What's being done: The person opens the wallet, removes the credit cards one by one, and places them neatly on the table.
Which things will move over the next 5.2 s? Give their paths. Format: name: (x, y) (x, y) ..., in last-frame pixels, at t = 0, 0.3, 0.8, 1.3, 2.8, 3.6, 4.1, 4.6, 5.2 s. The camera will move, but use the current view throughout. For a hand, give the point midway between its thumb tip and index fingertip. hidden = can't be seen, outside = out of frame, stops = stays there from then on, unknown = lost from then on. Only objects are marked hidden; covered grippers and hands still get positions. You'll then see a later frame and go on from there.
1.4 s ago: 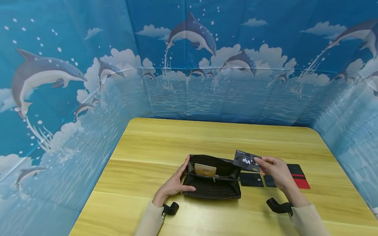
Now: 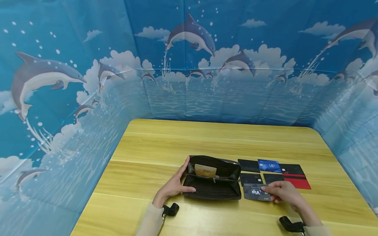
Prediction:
right hand: (269, 191) (269, 193) (270, 194) (270, 195) (270, 193) (259, 172) (225, 164) (218, 168) (222, 169)

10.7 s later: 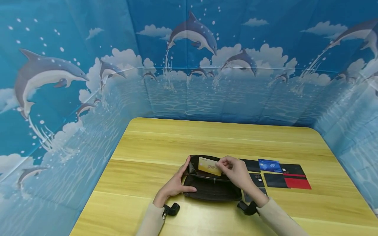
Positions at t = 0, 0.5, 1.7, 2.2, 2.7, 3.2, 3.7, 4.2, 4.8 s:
gold card: (210, 167) (217, 162) (254, 164) (269, 171) (276, 180) (281, 188) (282, 192) stops
right hand: (223, 165) (231, 160) (269, 160) (282, 167) (289, 175) (292, 182) (294, 187) stops

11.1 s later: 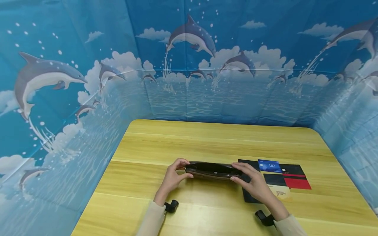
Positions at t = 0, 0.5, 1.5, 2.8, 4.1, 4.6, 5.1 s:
left hand: (197, 170) (196, 168) (196, 168) (194, 161) stops
right hand: (237, 172) (238, 172) (241, 173) (238, 164) stops

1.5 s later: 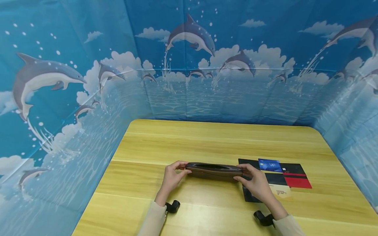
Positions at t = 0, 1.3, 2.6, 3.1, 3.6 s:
left hand: (196, 168) (194, 160) stops
right hand: (241, 173) (239, 163) stops

